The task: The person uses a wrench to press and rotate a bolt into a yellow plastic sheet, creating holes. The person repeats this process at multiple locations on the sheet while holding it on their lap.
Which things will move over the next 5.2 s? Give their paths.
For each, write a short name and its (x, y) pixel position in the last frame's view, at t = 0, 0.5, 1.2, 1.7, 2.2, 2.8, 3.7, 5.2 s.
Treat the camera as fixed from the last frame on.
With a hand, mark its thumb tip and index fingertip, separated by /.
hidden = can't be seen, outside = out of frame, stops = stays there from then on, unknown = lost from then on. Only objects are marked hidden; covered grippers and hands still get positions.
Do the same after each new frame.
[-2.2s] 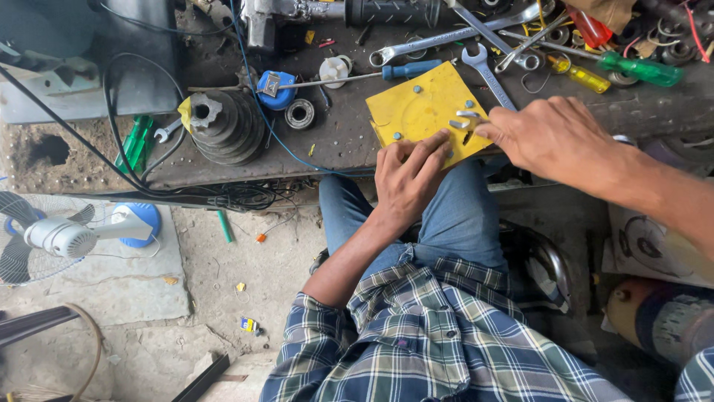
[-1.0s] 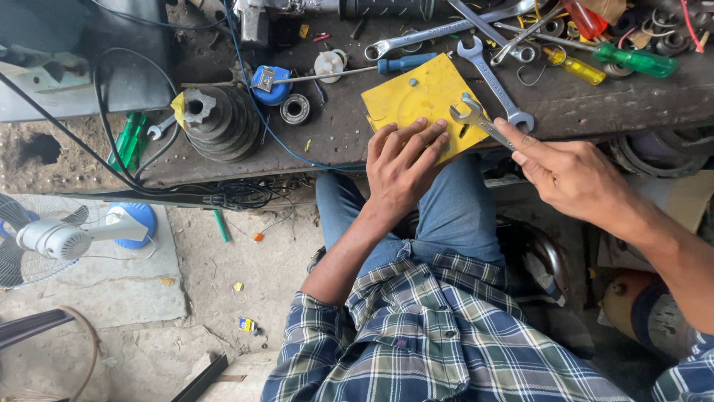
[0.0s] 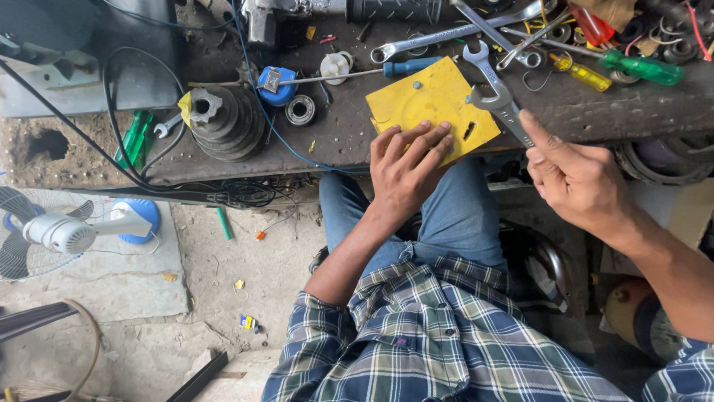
steel open-end wrench: (524, 134) (524, 140) (514, 144) (515, 138) (514, 142) (507, 149) (514, 143) (505, 137)
right hand: (533, 155)/(517, 114) (530, 162)/(517, 120) (526, 165)/(514, 123) (523, 156)/(514, 116) (522, 162)/(511, 123) (520, 165)/(512, 124) (520, 163)/(512, 122) (512, 163)/(497, 125)

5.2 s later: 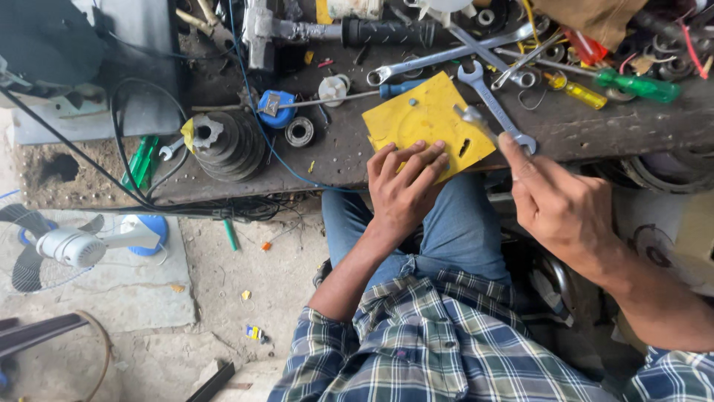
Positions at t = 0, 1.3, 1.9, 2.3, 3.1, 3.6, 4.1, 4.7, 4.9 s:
yellow square sheet with bolts: (430, 130) (427, 131) (429, 136) (429, 135) (437, 147) stops
steel open-end wrench: (504, 150) (496, 145) (499, 137) (493, 135) (488, 138) (490, 136) (493, 134) stops
left hand: (442, 173)/(443, 154) (463, 192)/(454, 144) (442, 175)/(464, 140) (427, 175)/(459, 143) (439, 186)/(471, 158) stops
right hand: (513, 176)/(496, 139) (512, 171)/(497, 135) (509, 162)/(492, 128) (508, 163)/(489, 129) (513, 162)/(487, 131) (513, 163)/(488, 132) (514, 161)/(488, 131) (517, 158)/(489, 128) (520, 150)/(492, 121)

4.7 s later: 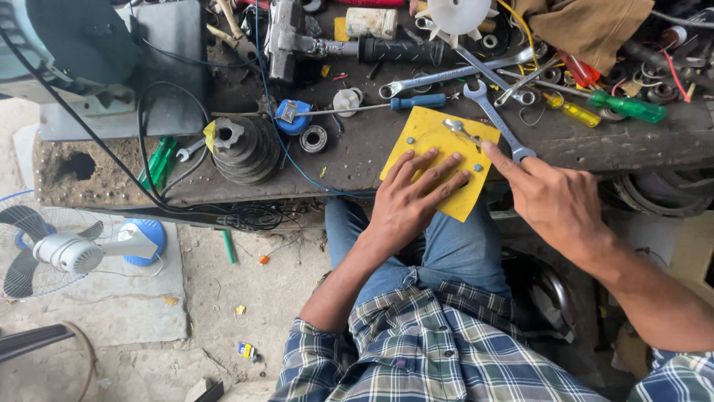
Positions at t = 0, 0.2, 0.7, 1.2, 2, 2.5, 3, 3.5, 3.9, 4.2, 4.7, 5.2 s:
steel open-end wrench: (491, 151) (493, 147) (492, 147) (492, 147) (494, 147) (496, 145) (497, 145) (498, 141) (493, 147) (492, 143) (488, 140) (541, 168)
left hand: (437, 193)/(468, 169) (436, 198)/(468, 173) (438, 199)/(466, 172) (436, 200)/(464, 173) (440, 201)/(459, 179) (430, 207)/(453, 182) (441, 212)/(447, 185) (442, 203)/(446, 181) (445, 204)/(443, 181) (446, 202)/(442, 180) (437, 190)/(445, 177) (458, 200)/(476, 182)
right hand: (516, 175)/(490, 146) (519, 168)/(493, 139) (519, 169)/(492, 141) (519, 174)/(495, 145) (517, 171)/(492, 143) (519, 169)/(495, 140) (525, 166)/(500, 139) (523, 163)/(499, 136) (523, 165)/(497, 139) (526, 171)/(493, 145) (520, 162)/(490, 139) (538, 201)/(536, 149)

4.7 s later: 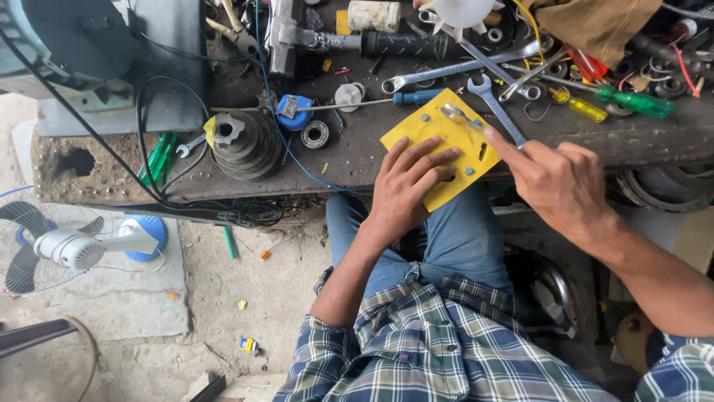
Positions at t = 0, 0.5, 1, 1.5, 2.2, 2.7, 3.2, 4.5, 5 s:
yellow square sheet with bolts: (444, 146) (454, 158) stops
steel open-end wrench: (491, 135) (544, 164) (511, 142) (498, 151) (495, 150) (497, 149) stops
left hand: (438, 186)/(447, 173) (459, 196)/(479, 177) (432, 186)/(448, 167) (436, 189)/(453, 169) stops
right hand: (523, 158)/(493, 135) (541, 196)/(539, 144) (521, 172)/(514, 139) (521, 179)/(503, 149) (516, 177)/(505, 150) (516, 178)/(506, 152) (518, 182)/(508, 155) (519, 172)/(514, 149) (521, 172)/(515, 150)

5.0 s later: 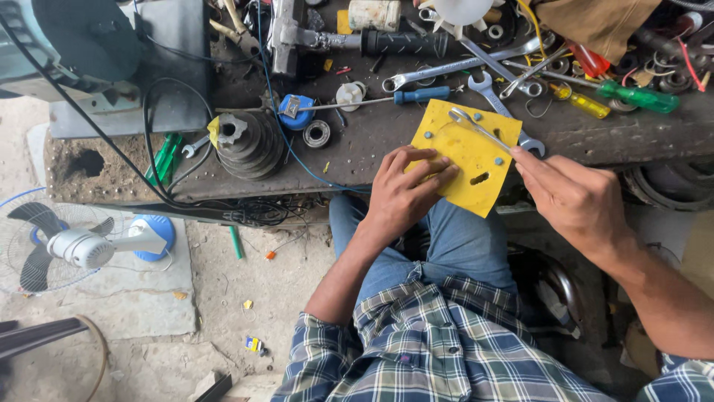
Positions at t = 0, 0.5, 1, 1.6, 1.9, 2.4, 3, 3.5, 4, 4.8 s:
steel open-end wrench: (504, 145) (505, 146) (505, 144) (515, 142) (513, 145) (509, 147) (494, 151) (487, 151) stops
left hand: (442, 192)/(456, 169) (442, 192)/(456, 169) (443, 190)/(457, 169) (445, 190)/(458, 168) (442, 187)/(454, 165) (442, 189)/(456, 166) (426, 193)/(443, 160) (426, 181)/(448, 160) (425, 182)/(447, 160) (420, 181)/(448, 159)
right hand: (526, 171)/(519, 148) (524, 173)/(519, 149) (526, 172)/(521, 147) (530, 172)/(524, 148) (533, 169)/(530, 143) (530, 169)/(527, 145) (517, 176)/(508, 149) (520, 175)/(506, 150) (517, 172)/(504, 147) (513, 175)/(500, 154)

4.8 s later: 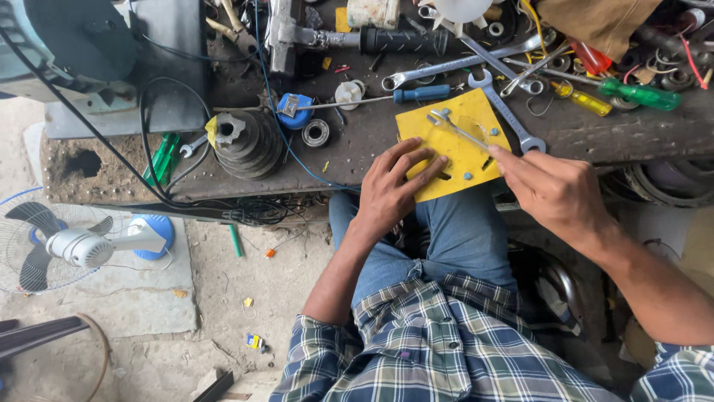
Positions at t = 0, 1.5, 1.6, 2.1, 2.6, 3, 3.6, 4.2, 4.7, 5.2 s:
steel open-end wrench: (486, 146) (488, 143) (498, 137) (495, 139) (500, 141) (492, 139) (497, 139) (500, 136) stops
left hand: (420, 180)/(448, 158) (421, 179)/(447, 159) (421, 178)/(447, 158) (421, 177)/(447, 157) (424, 176)/(448, 158) (420, 176)/(447, 156) (419, 178)/(448, 159) (415, 179)/(443, 159) (412, 184)/(434, 156) (439, 180)/(464, 146)
right hand: (513, 173)/(501, 152) (514, 168)/(502, 148) (516, 162)/(506, 143) (513, 159)/(504, 141) (520, 164)/(509, 147) (517, 165)/(506, 147) (523, 160)/(508, 141) (523, 158)/(508, 142) (529, 164)/(515, 147) (529, 161)/(519, 135)

